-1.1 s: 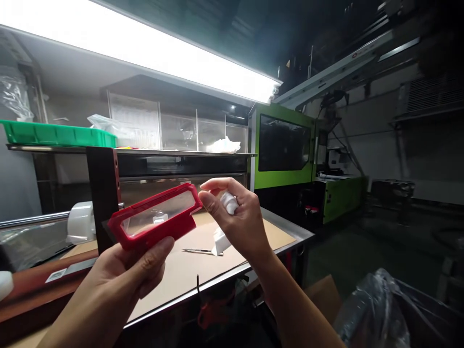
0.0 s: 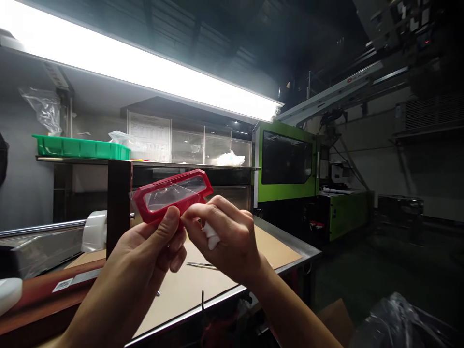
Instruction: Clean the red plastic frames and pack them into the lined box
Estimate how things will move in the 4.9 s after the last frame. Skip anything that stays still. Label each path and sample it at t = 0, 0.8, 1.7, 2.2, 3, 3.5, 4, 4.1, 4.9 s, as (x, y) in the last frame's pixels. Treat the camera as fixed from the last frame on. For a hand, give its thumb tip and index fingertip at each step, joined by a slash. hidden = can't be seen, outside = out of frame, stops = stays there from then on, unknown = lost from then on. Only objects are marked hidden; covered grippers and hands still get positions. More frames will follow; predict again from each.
red plastic frame with clear window: (173, 196) (143, 154) (140, 143) (128, 199) (129, 205) (135, 166) (129, 110) (127, 105) (124, 108)
white wiping cloth: (211, 234) (220, 207) (208, 221) (190, 237) (186, 244) (178, 238) (176, 213) (174, 211) (171, 211)
left hand: (186, 209)/(183, 232) (157, 179)/(146, 204) (145, 163)/(149, 193) (138, 215)/(142, 221) (138, 220)/(142, 230) (132, 184)/(134, 197) (124, 128)/(126, 161) (116, 116)/(126, 154) (114, 116)/(128, 156)
right hand: (188, 220)/(182, 221) (212, 131)/(201, 151) (195, 113)/(207, 152) (154, 143)/(156, 178) (147, 165)/(155, 187) (152, 161)/(172, 184) (156, 153)/(169, 155) (155, 151)/(160, 149) (150, 145)/(161, 145)

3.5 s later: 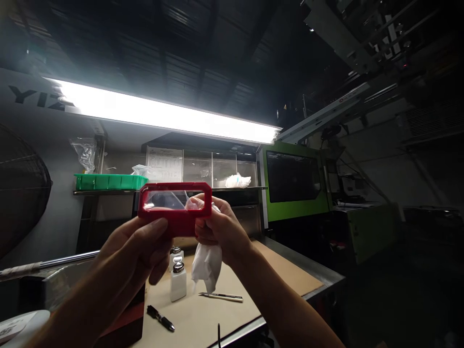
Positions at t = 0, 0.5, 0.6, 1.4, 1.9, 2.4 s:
red plastic frame with clear window: (175, 206) (177, 174) (177, 171) (174, 173) (168, 189) (164, 214)
white wiping cloth: (207, 261) (205, 241) (204, 239) (202, 239) (224, 274) (224, 257)
left hand: (173, 220)/(170, 228) (179, 190)/(175, 206) (177, 185)/(176, 202) (174, 183)/(174, 202) (174, 192)/(170, 211) (164, 223)/(160, 236)
right hand: (188, 203)/(199, 217) (191, 198)/(198, 197) (190, 196)/(192, 194) (188, 193)/(192, 190) (202, 248)/(176, 236) (205, 230)/(212, 197)

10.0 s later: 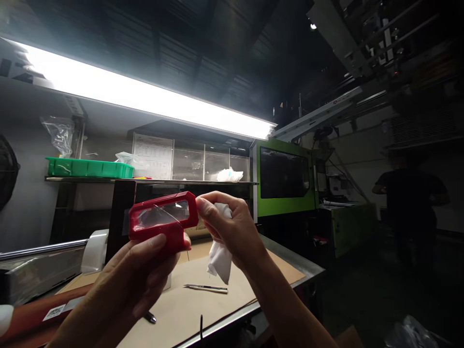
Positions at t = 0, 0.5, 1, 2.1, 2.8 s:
red plastic frame with clear window: (164, 219) (171, 183) (165, 140) (162, 148) (158, 164)
white wiping cloth: (220, 251) (211, 247) (206, 221) (207, 219) (197, 220)
right hand: (187, 205)/(192, 211) (188, 190)/(206, 206) (180, 157)/(202, 177) (213, 150)/(208, 161) (190, 205)/(185, 161)

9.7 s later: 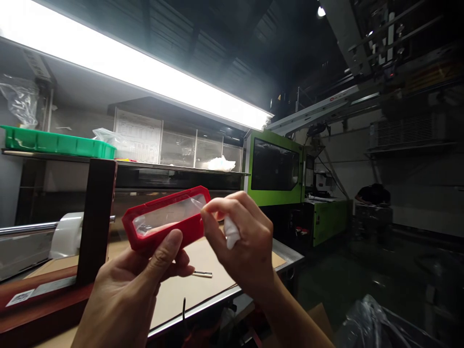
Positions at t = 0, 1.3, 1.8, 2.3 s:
red plastic frame with clear window: (168, 218) (131, 139) (103, 78) (116, 86)
white wiping cloth: (231, 232) (196, 222) (224, 187) (222, 193)
right hand: (206, 214)/(204, 215) (171, 192)/(151, 172) (217, 68)/(197, 111) (197, 63)/(191, 107)

